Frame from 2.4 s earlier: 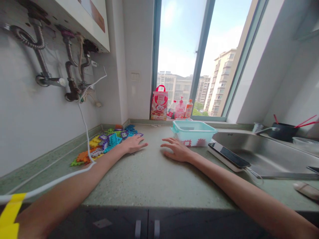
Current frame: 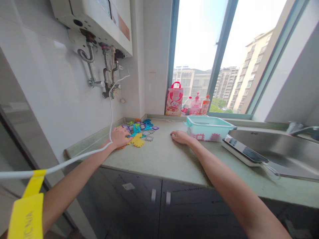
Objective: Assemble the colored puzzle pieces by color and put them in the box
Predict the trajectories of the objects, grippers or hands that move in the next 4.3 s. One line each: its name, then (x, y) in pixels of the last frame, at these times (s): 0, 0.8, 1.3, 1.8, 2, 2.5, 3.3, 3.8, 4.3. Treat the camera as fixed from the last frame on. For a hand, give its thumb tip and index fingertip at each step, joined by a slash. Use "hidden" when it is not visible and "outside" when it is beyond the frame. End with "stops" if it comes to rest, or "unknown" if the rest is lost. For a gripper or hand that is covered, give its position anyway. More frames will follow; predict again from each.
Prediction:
teal puzzle piece: hidden (143, 125) (141, 131) (142, 126) (151, 127) (154, 133) (154, 133) (154, 133) (154, 137)
teal open-frame puzzle piece: hidden hidden hidden hidden hidden hidden (147, 126) (166, 128) (173, 138)
gray puzzle piece: (149, 138) (149, 138) (149, 138) (149, 138) (149, 138) (149, 138) (149, 138) (149, 138) (157, 142)
left hand: (133, 138)/(130, 138) (149, 132)/(149, 132) (142, 138)/(142, 135) (144, 133)/(143, 133) (145, 126)/(145, 124) (140, 130)/(134, 126) (146, 124)/(145, 122) (156, 139)/(158, 134) (154, 146)/(158, 142)
right hand: (172, 137)/(170, 135) (167, 137)/(164, 135) (167, 138)/(161, 134) (167, 138)/(162, 135) (166, 138)/(161, 132) (162, 141)/(151, 137) (156, 136)/(154, 125) (165, 130)/(164, 127) (170, 133)/(174, 138)

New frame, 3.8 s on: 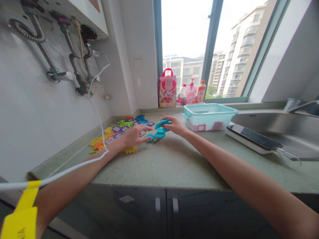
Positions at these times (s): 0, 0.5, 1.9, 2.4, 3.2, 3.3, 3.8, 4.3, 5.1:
teal puzzle piece: (160, 133) (160, 133) (160, 133) (159, 134) (159, 136) (159, 136) (160, 134) (160, 130) (173, 130)
teal puzzle piece: (151, 137) (147, 140) (163, 142) stops
teal open-frame puzzle piece: (162, 123) (171, 133) (169, 131) (176, 137) stops
gray puzzle piece: (155, 140) (154, 141) (136, 144) (136, 144) (136, 144) (136, 144) hidden hidden hidden
left hand: (152, 138)/(153, 131) (151, 146)/(155, 141) (158, 130)/(160, 127) (173, 133)/(174, 135) (161, 133)/(162, 131) (160, 136)/(160, 132) (160, 138)/(160, 133) (161, 136)/(161, 132) (166, 127)/(175, 126)
right hand: (161, 126)/(160, 122) (167, 128)/(172, 132) (170, 135)/(172, 134) (180, 140)/(180, 140) (179, 137)/(179, 138) (180, 134)/(180, 137) (180, 135)/(179, 137) (181, 134)/(178, 135) (180, 127)/(178, 126)

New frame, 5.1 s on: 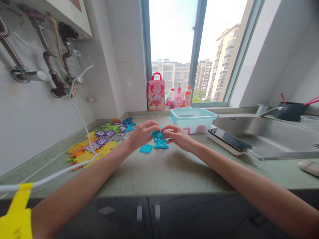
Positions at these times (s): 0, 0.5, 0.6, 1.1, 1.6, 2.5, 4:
teal puzzle piece: (146, 149) (146, 149) (146, 149) (146, 149) (146, 149) (146, 149) (147, 133)
left hand: (151, 132)/(159, 131) (159, 134)/(156, 135) (159, 135)/(156, 137) (157, 141)/(156, 138) (157, 140)/(155, 138) (154, 141)/(152, 138) (149, 135)/(147, 132)
right hand: (163, 132)/(162, 131) (163, 134)/(163, 131) (163, 134)/(163, 133) (166, 139)/(163, 136) (166, 140)/(165, 136) (167, 141)/(168, 141) (163, 134)/(165, 135)

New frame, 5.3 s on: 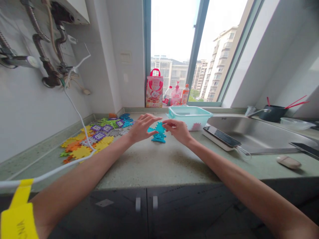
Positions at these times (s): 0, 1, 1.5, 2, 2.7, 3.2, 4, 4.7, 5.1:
teal puzzle piece: (160, 127) (158, 136) stops
teal puzzle piece: (152, 130) (159, 123) (158, 131) stops
teal open-frame puzzle piece: hidden (127, 122) (127, 122) (126, 121) (141, 110) (164, 120) (174, 140) stops
left hand: (157, 130)/(160, 120) (158, 126)/(156, 119) (127, 124)/(127, 120) (127, 126)/(126, 123) (141, 115)/(139, 114) (158, 127)/(158, 124) (156, 129)/(156, 127) (165, 140)/(167, 135) (154, 128)/(156, 125)
right hand: (164, 125)/(162, 124) (163, 124)/(160, 125) (162, 130)/(160, 129) (163, 128)/(161, 127) (161, 131)/(160, 119) (165, 125)/(165, 113) (181, 140)/(178, 137) (176, 143)/(175, 141) (180, 144)/(167, 133)

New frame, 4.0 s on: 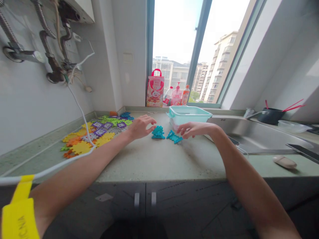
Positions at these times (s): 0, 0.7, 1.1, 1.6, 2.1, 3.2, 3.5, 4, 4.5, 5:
teal open-frame puzzle piece: (174, 137) (171, 137) (172, 138) (168, 141) (167, 141) (171, 115) (156, 129) stops
left hand: (156, 127)/(156, 126) (165, 138)/(167, 133) (155, 126)/(156, 123) (154, 125)/(154, 122) (154, 126)/(153, 123) (157, 139)/(156, 122) (157, 139)/(156, 123) stops
right hand: (181, 138)/(177, 136) (175, 141)/(174, 140) (179, 143)/(166, 132) (171, 148)/(165, 138) (169, 148)/(166, 142) (173, 119)/(172, 110) (162, 132)/(157, 126) (161, 134)/(155, 129) (161, 130)/(154, 130) (160, 134)/(157, 123)

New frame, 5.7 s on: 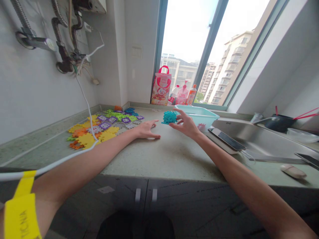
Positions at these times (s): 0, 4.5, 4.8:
left hand: (160, 138)/(159, 121) (119, 139)/(123, 140) (131, 141)/(134, 128)

